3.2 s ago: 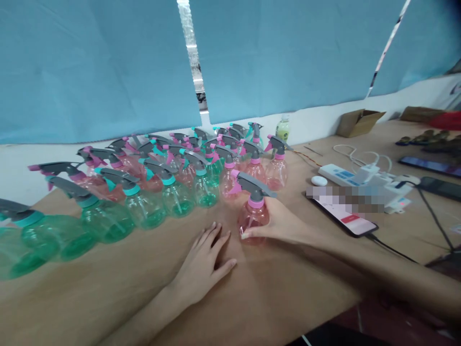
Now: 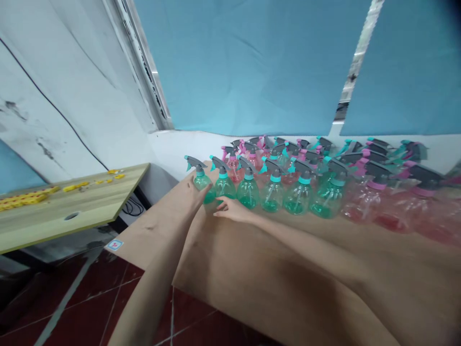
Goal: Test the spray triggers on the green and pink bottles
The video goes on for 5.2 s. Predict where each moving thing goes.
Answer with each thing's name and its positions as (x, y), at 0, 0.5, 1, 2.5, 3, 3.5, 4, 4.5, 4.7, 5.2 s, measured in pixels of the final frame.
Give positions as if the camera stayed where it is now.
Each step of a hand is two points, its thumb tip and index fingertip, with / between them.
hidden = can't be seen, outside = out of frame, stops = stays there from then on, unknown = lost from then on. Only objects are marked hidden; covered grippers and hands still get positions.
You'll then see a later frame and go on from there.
green spray bottle with gray collar: (203, 185) (203, 190) (250, 227) (448, 249) stops
left hand: (202, 180)/(196, 176) (202, 185)/(197, 180) (253, 224)/(233, 206) (359, 266)/(350, 233) (356, 263)/(348, 234) (357, 263)/(347, 236) unknown
right hand: (214, 216)/(214, 200) (216, 212)/(216, 199) (265, 231)/(260, 209) (419, 236)/(399, 206) unknown

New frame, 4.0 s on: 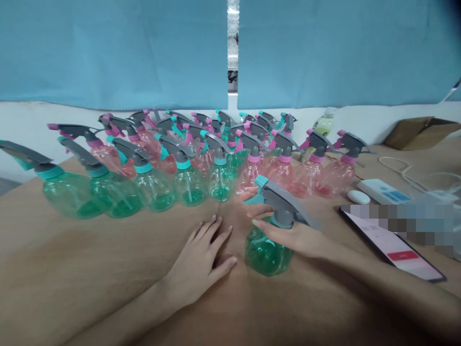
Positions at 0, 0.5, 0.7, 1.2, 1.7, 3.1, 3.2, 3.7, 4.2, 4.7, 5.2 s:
right hand: (256, 223)/(250, 213) (261, 224)/(246, 186) (262, 225)/(246, 186) (261, 225)/(247, 188) (266, 226)/(246, 199) (260, 225)/(247, 186) (260, 225)/(247, 185) (261, 224)/(246, 191) unknown

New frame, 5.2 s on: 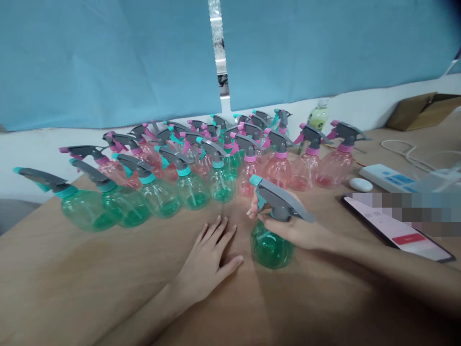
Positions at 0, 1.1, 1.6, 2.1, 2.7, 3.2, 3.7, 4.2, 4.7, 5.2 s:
right hand: (260, 221)/(255, 210) (259, 218)/(242, 194) (259, 220)/(246, 206) unknown

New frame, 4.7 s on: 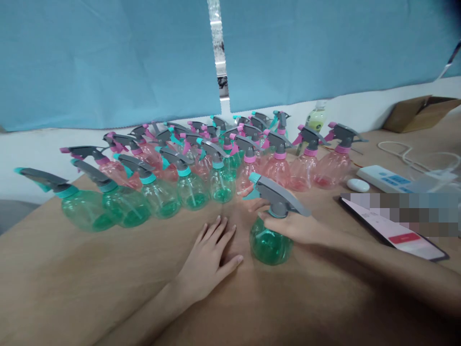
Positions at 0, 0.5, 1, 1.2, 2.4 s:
green spray bottle with gray collar: (272, 234) (272, 233) (272, 234) (265, 235) (23, 258)
green spray bottle with teal collar: (84, 207) (84, 207) (84, 207) (84, 207) (56, 228)
right hand: (265, 218)/(244, 191) (265, 218)/(249, 200) (264, 217)/(249, 199) (249, 217)/(240, 190) (20, 201)/(37, 172)

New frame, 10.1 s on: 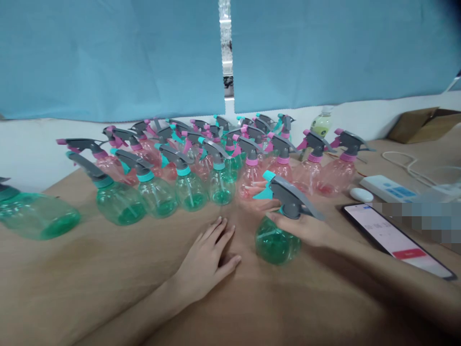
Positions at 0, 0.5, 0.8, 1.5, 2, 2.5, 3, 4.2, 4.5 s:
right hand: (269, 215)/(254, 184) (271, 215)/(257, 199) (272, 217)/(260, 205) (275, 217)/(261, 207) (274, 218)/(256, 199) (271, 217)/(254, 194) (270, 218)/(252, 190) (271, 218)/(255, 196) (271, 219)/(259, 208)

